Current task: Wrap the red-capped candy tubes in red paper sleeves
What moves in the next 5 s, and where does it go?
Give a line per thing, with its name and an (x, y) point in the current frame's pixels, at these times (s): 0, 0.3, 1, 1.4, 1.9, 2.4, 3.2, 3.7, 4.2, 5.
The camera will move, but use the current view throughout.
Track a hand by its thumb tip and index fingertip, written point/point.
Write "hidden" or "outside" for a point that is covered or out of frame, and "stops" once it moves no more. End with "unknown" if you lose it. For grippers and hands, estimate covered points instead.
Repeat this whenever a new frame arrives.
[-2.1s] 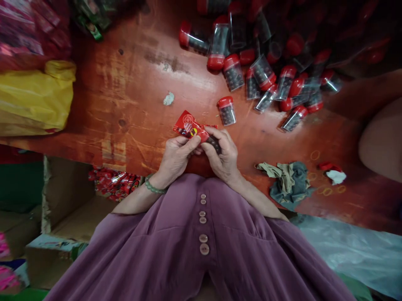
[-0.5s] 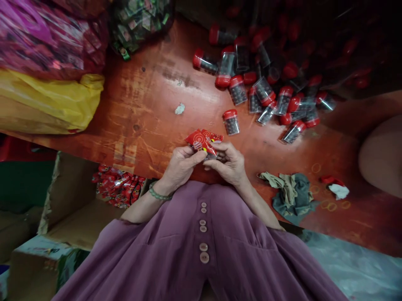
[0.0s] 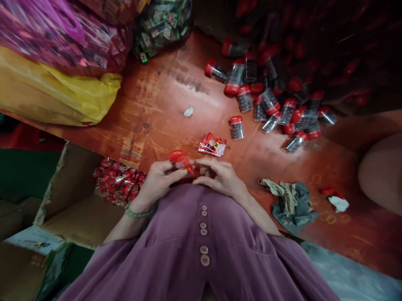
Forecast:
red-capped candy tube: (184, 166) (113, 183) hidden hidden hidden hidden hidden hidden hidden hidden
red printed sleeve: (180, 162) (112, 182) hidden hidden hidden hidden hidden hidden hidden hidden
red-capped candy tube: (237, 128) (237, 128) (237, 128) (236, 126) (244, 135) (245, 149) (228, 165) (225, 167) (222, 163) (217, 163)
red printed sleeve: hidden hidden hidden hidden hidden (215, 143) (206, 161) (207, 164) (206, 156) (202, 152)
left hand: (190, 172)/(190, 166) (123, 194)/(120, 190) (209, 155)/(213, 151) (208, 151)/(214, 148) (208, 148)/(212, 147) (215, 148)/(214, 149) (216, 162)/(216, 163) (218, 166)/(216, 168) (214, 164)/(214, 159) (213, 156)/(209, 158)
right hand: (194, 180)/(195, 163) (214, 156)/(213, 146) (227, 152)/(219, 147) (231, 126)/(236, 116) (243, 135)/(247, 125) (241, 152)/(244, 140) (225, 168)/(215, 157) (221, 172)/(211, 163) (221, 165)/(218, 159) (218, 168)/(215, 155)

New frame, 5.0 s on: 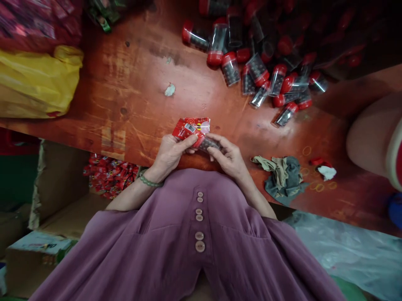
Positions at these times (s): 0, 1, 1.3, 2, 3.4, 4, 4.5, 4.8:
red-capped candy tube: (205, 144) (206, 131) (206, 131) (220, 130) (219, 131) (210, 134) (211, 133) (212, 131)
red printed sleeve: (188, 133) (194, 106) (187, 102) (210, 104) (202, 115) (196, 125) (201, 125) (206, 127)
left hand: (199, 135)/(195, 139) (206, 127)/(203, 127) (202, 118)/(201, 116) (225, 121)/(219, 123) (219, 125)/(218, 120) (207, 132)/(207, 130) (214, 133)/(214, 135) (218, 137)/(219, 140)
right hand: (207, 148)/(202, 135) (204, 146)/(205, 129) (201, 146)/(204, 129) (214, 139)/(207, 128) (212, 138)/(210, 128) (206, 143)/(207, 129) (210, 141)/(212, 130) (211, 141)/(214, 129)

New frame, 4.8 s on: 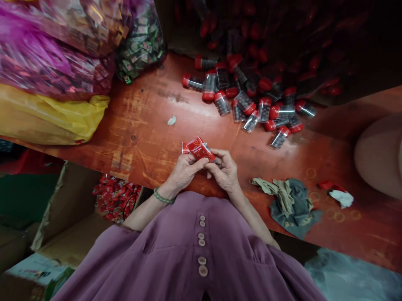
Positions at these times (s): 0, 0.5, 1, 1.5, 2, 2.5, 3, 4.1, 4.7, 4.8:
red-capped candy tube: (204, 154) (193, 161) (100, 205) hidden hidden hidden hidden hidden hidden hidden
red printed sleeve: (200, 150) (190, 160) (100, 204) hidden hidden hidden hidden hidden hidden hidden
red-capped candy tube: (251, 121) (251, 121) (251, 121) (251, 121) (254, 118) (241, 133) (228, 160) (220, 176) (219, 172) (217, 171)
red printed sleeve: hidden hidden hidden hidden hidden hidden (201, 153) (201, 162) (201, 167) (203, 168)
stack of flat red sleeves: (186, 148) (186, 148) (186, 148) (197, 149) (198, 149) (202, 151) stops
left hand: (209, 159)/(212, 162) (195, 171)/(200, 171) (112, 205)/(100, 211) (194, 160)/(202, 152) (199, 157)/(201, 152) (200, 152)/(199, 158) (198, 156)/(197, 160) (199, 167)/(203, 166) (199, 170)/(204, 170) (199, 171)/(204, 171)
right hand: (204, 163)/(208, 152) (196, 177)/(200, 165) (201, 160)/(200, 151) (202, 159)/(198, 157) (245, 122)/(253, 122) (239, 133)/(245, 119) (230, 157)/(223, 150) (222, 169)/(211, 164) (218, 166)/(208, 162) (216, 166)/(207, 163)

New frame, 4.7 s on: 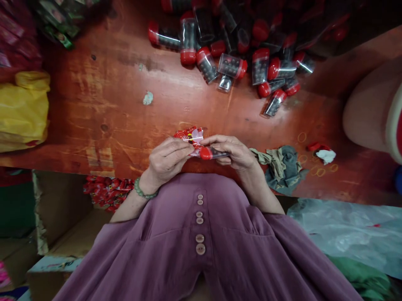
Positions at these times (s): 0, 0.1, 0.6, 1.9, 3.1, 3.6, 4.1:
red-capped candy tube: (214, 154) (211, 153) (208, 151) (193, 133) (186, 135) hidden hidden
red printed sleeve: (193, 151) (195, 152) (198, 151) (171, 119) (169, 126) hidden hidden
left hand: (192, 155)/(197, 154) (192, 155)/(197, 155) (197, 160)/(200, 153) (184, 121)/(187, 126) (181, 130)/(179, 137) unknown
right hand: (211, 147)/(200, 144) (210, 148)/(199, 145) (204, 141)/(195, 144) (189, 145)/(184, 120) (173, 143)/(174, 130) (194, 136)/(188, 125) (197, 148)/(187, 138)

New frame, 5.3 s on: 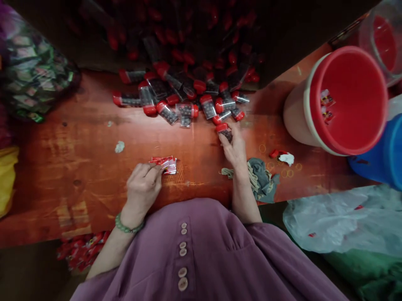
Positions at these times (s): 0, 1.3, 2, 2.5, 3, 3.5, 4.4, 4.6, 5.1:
red-capped candy tube: (225, 133) (184, 172) (190, 179) (186, 177) (173, 175) (167, 183) (164, 177) (159, 174) (158, 168)
red printed sleeve: hidden (166, 174) (172, 182) (164, 171) (153, 170) (141, 178) (138, 172) (136, 168) (139, 156)
left hand: (161, 170)/(164, 169) (171, 177)/(171, 176) (171, 186)/(174, 184) (177, 184)/(179, 182) (147, 187)/(153, 172) (154, 180)/(159, 177) (158, 175)/(162, 167) (150, 172)/(160, 164) (141, 167)/(154, 169)
right hand: (219, 135)/(221, 125) (190, 175)/(179, 166) (188, 178)/(178, 174) (181, 175)/(175, 174) (176, 176)/(169, 166) (169, 189)/(162, 172) (164, 184)/(156, 168) (162, 182)/(153, 167) (160, 173)/(154, 157)

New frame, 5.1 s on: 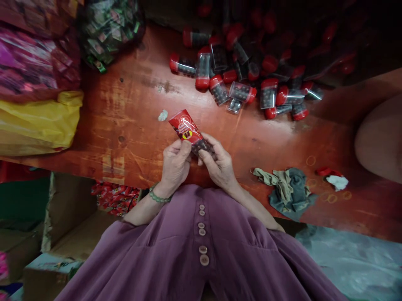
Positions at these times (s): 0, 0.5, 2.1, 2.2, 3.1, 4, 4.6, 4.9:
red-capped candy tube: (290, 95) (290, 95) (290, 95) (290, 95) (290, 95) (240, 149) (218, 155) (216, 151)
red printed sleeve: hidden hidden hidden hidden hidden (205, 155) (199, 163) (199, 158)
red-capped candy tube: (299, 110) (299, 110) (299, 110) (299, 110) hidden (260, 144) (250, 139) (250, 139)
right hand: (200, 152)/(197, 134) (197, 150)/(196, 133) (204, 156)/(196, 153) (203, 155)/(196, 154) (275, 116)/(281, 104) (234, 157)/(254, 137) (214, 163)/(218, 148) (212, 154)/(220, 143)

